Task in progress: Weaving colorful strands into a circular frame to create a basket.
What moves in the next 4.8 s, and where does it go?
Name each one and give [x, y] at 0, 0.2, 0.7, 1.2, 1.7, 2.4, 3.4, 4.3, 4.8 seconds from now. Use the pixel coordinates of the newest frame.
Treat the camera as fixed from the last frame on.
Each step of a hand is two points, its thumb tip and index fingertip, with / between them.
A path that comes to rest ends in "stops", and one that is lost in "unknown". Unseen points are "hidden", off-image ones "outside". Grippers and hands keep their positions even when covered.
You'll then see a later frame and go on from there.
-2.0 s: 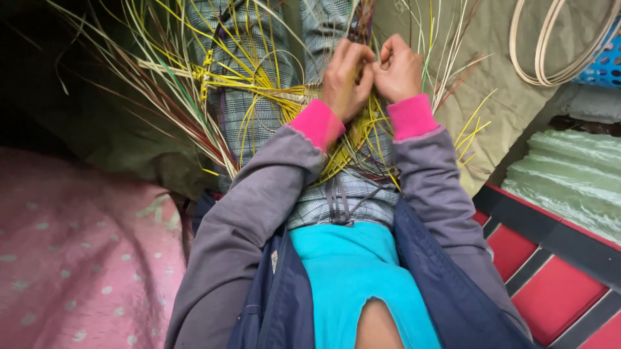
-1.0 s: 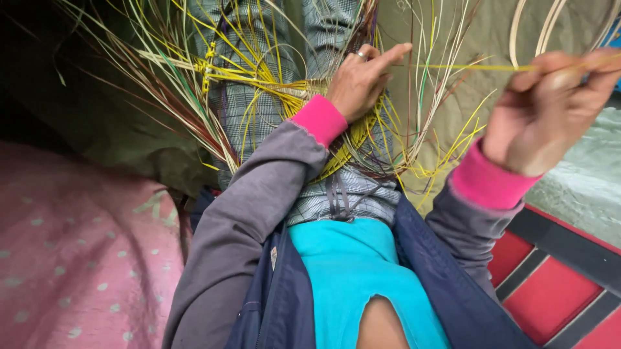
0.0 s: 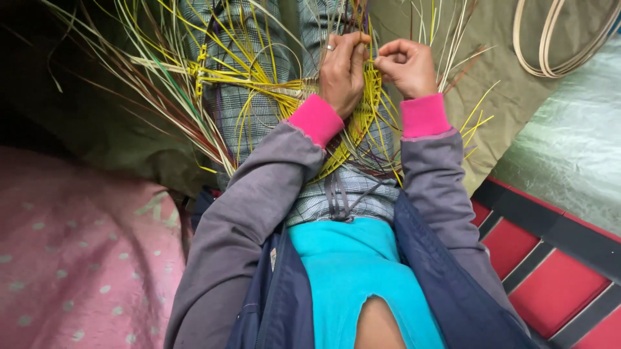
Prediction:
multicolored woven basket piece: [342, 118] [342, 119] [342, 119] [343, 122] [341, 122] [343, 122] [312, 128] [310, 116] [312, 117]
left hand: [363, 47]/[368, 38] [370, 54]/[372, 44] [370, 55]/[363, 33] [387, 67]/[398, 42] [370, 51]/[371, 48] [369, 62]/[374, 61] [266, 75]/[267, 72] [297, 67]/[286, 68] [288, 77]/[277, 81]
right hand: [379, 63]/[381, 56] [379, 56]/[383, 55] [423, 46]/[435, 33] [547, 39]/[577, 49] [413, 53]/[409, 42] [379, 91]/[381, 63] [312, 82]/[302, 71] [310, 67]/[307, 68] [382, 53]/[387, 51]

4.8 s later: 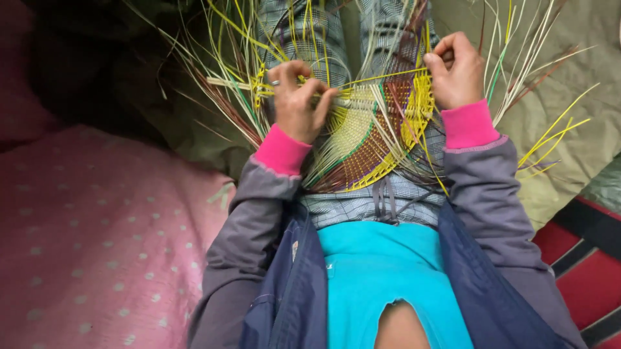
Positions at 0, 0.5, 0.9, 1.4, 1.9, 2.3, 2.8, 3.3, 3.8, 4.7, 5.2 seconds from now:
left hand: [333, 88]/[322, 92] [275, 112]/[265, 106] [285, 104]/[273, 76] [345, 78]/[345, 79] [348, 80]/[352, 74] [357, 74]/[353, 75] [357, 80]/[357, 74] [358, 82]/[353, 81] stops
right hand: [433, 57]/[438, 55] [428, 63]/[430, 62] [434, 58]/[436, 56] [441, 54]/[446, 50] [443, 56]/[445, 51] [443, 58]/[446, 51] [449, 55]/[453, 46] [448, 55]/[450, 47] [372, 66]/[372, 62] [375, 63]/[372, 57] [363, 57]/[361, 53]

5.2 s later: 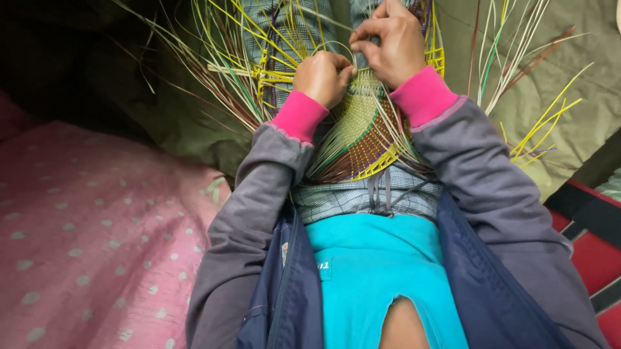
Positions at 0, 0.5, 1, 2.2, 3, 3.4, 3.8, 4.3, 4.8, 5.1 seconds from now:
right hand: [357, 46]/[354, 42] [359, 118]/[357, 115] [366, 95]/[372, 99] [365, 119]/[350, 127] [360, 18]/[359, 26] [366, 61]/[364, 54] [357, 47]/[358, 40] [361, 110]/[357, 103] [372, 88]/[377, 89] [374, 75]/[366, 66]

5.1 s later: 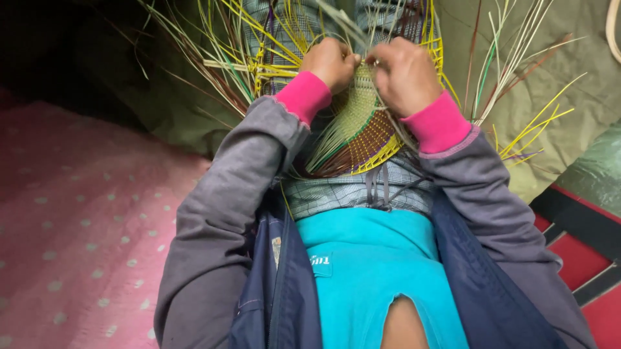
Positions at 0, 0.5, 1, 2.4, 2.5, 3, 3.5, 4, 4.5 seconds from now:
left hand: [353, 59]/[348, 66] [355, 59]/[349, 69] [354, 58]/[348, 64] [341, 52]/[334, 47] [345, 58]/[345, 48] [358, 57]/[362, 54] [361, 65]/[362, 65] [359, 62]/[360, 68] [356, 63]/[356, 70]
right hand: [379, 67]/[373, 57] [386, 37]/[376, 43] unknown

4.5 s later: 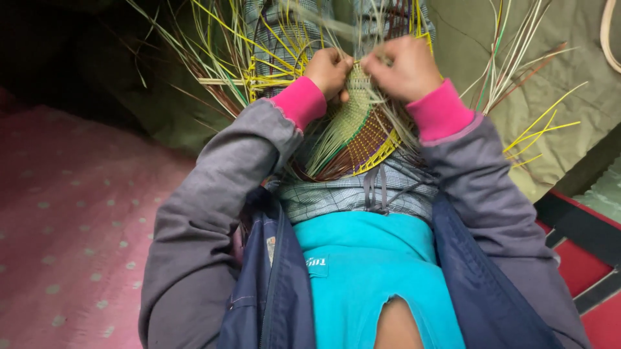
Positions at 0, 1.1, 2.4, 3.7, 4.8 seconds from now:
left hand: [351, 61]/[351, 68] [353, 56]/[354, 61] [351, 58]/[355, 66] [352, 57]/[354, 52] [356, 56]/[359, 65]
right hand: [365, 61]/[370, 62] outside/[386, 11] [360, 78]/[367, 79] [363, 44]/[366, 34] [357, 91]/[361, 111]

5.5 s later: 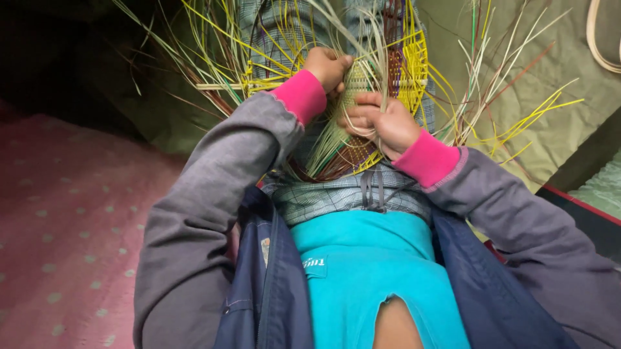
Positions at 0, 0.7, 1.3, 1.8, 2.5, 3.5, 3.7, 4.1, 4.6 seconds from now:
right hand: [361, 114]/[357, 101] [345, 115]/[330, 101] [350, 86]/[350, 84] [353, 86]/[359, 74] [358, 105]/[356, 90] [346, 101]/[340, 105] [348, 98]/[345, 100] [358, 26]/[349, 26] [353, 7]/[348, 11]

